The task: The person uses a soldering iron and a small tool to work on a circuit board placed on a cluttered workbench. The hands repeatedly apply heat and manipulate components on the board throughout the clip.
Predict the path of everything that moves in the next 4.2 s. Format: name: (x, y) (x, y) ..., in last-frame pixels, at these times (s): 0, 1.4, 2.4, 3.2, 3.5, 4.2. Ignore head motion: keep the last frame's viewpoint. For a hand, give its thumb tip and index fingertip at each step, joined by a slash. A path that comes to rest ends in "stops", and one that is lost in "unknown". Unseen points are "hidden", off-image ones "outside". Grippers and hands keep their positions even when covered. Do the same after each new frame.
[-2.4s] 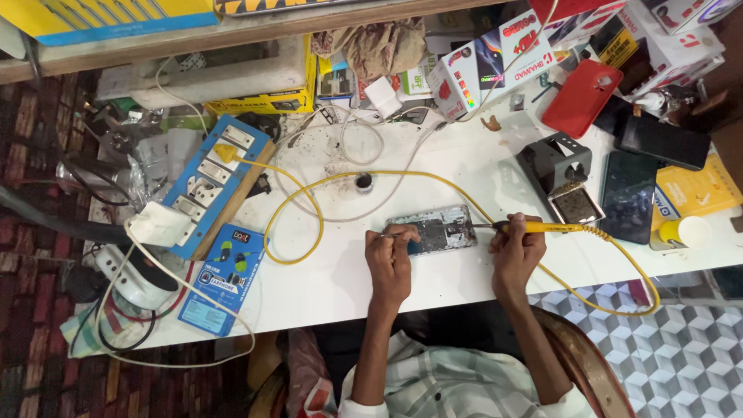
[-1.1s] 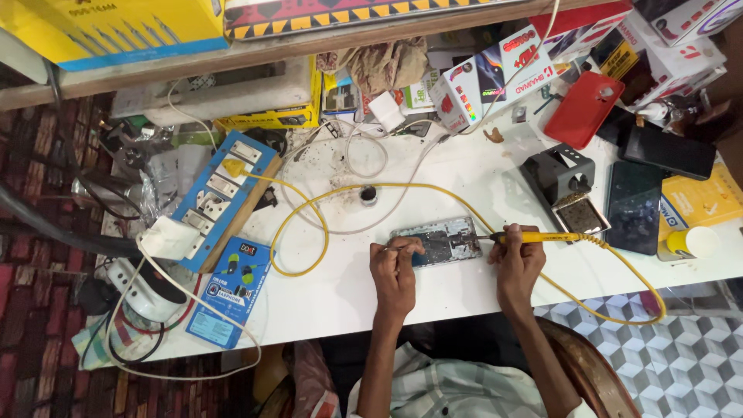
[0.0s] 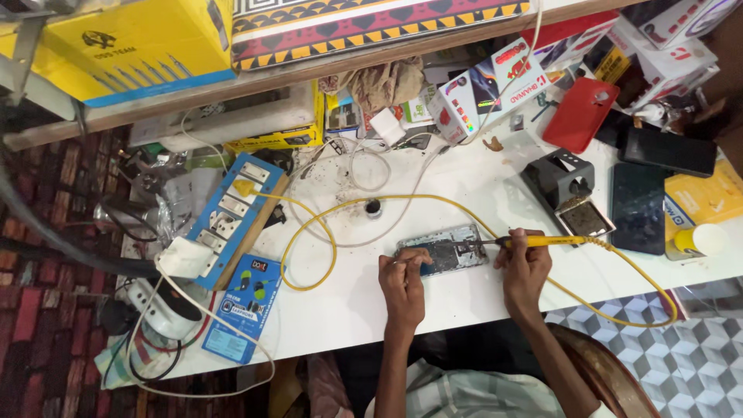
yellow soldering iron: (535, 242) (536, 242) (536, 241) (545, 244) (542, 243) (555, 243)
right hand: (520, 229)/(509, 236) (521, 230)/(509, 237) (523, 232)/(513, 238) (529, 231)/(520, 239) (528, 231)/(520, 235) (543, 233)/(532, 239)

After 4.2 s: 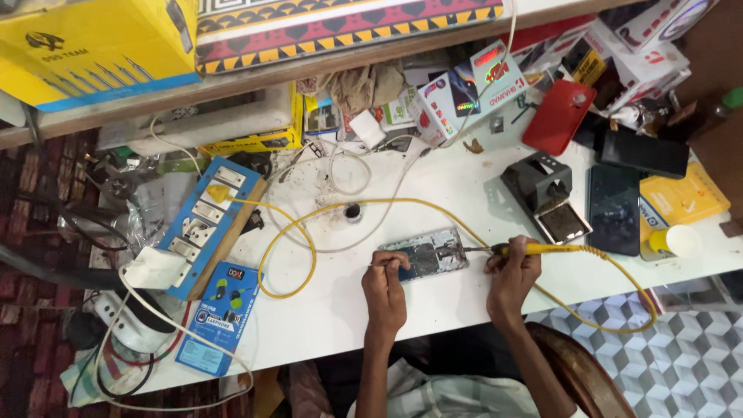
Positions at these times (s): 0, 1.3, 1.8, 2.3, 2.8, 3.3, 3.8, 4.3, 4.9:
yellow soldering iron: (533, 248) (521, 247) (518, 246) (514, 249) (519, 246) (515, 245) (515, 246) (511, 242) (523, 243)
right hand: (521, 239)/(510, 244) (508, 237)/(499, 242) (502, 238)/(493, 243) (500, 238)/(491, 245) (504, 237)/(495, 242) (499, 234)/(490, 243) (501, 237)/(491, 242) (496, 235)/(485, 244) (508, 233)/(498, 241)

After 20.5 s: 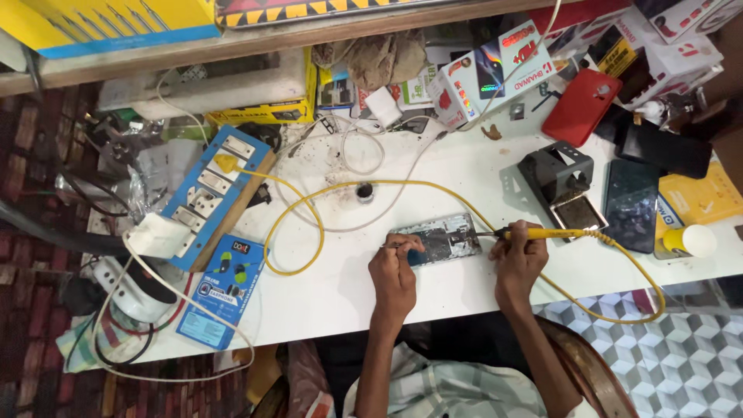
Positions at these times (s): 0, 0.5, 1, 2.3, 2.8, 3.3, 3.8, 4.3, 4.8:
yellow soldering iron: (535, 233) (540, 236) (536, 235) (534, 236) (526, 230) (529, 233) (528, 209) (541, 231) (549, 233)
thin metal tweezers: (396, 246) (398, 247) (398, 248) (395, 249) (391, 247) (535, 312) (578, 260) (374, 254) (392, 241)
left hand: (403, 241)/(413, 247) (404, 243)/(417, 251) (405, 242)/(414, 249) (403, 244)/(408, 250) (400, 244)/(412, 250) (548, 358)/(565, 359) (532, 232)/(541, 236) (359, 251)/(375, 252) (383, 234)/(396, 238)
right hand: (521, 222)/(510, 229) (526, 227)/(515, 231) (522, 227)/(511, 230) (520, 225)/(509, 231) (511, 224)/(500, 230) (514, 222)/(503, 231) (507, 214)/(497, 223) (530, 223)/(514, 231) (539, 217)/(523, 229)

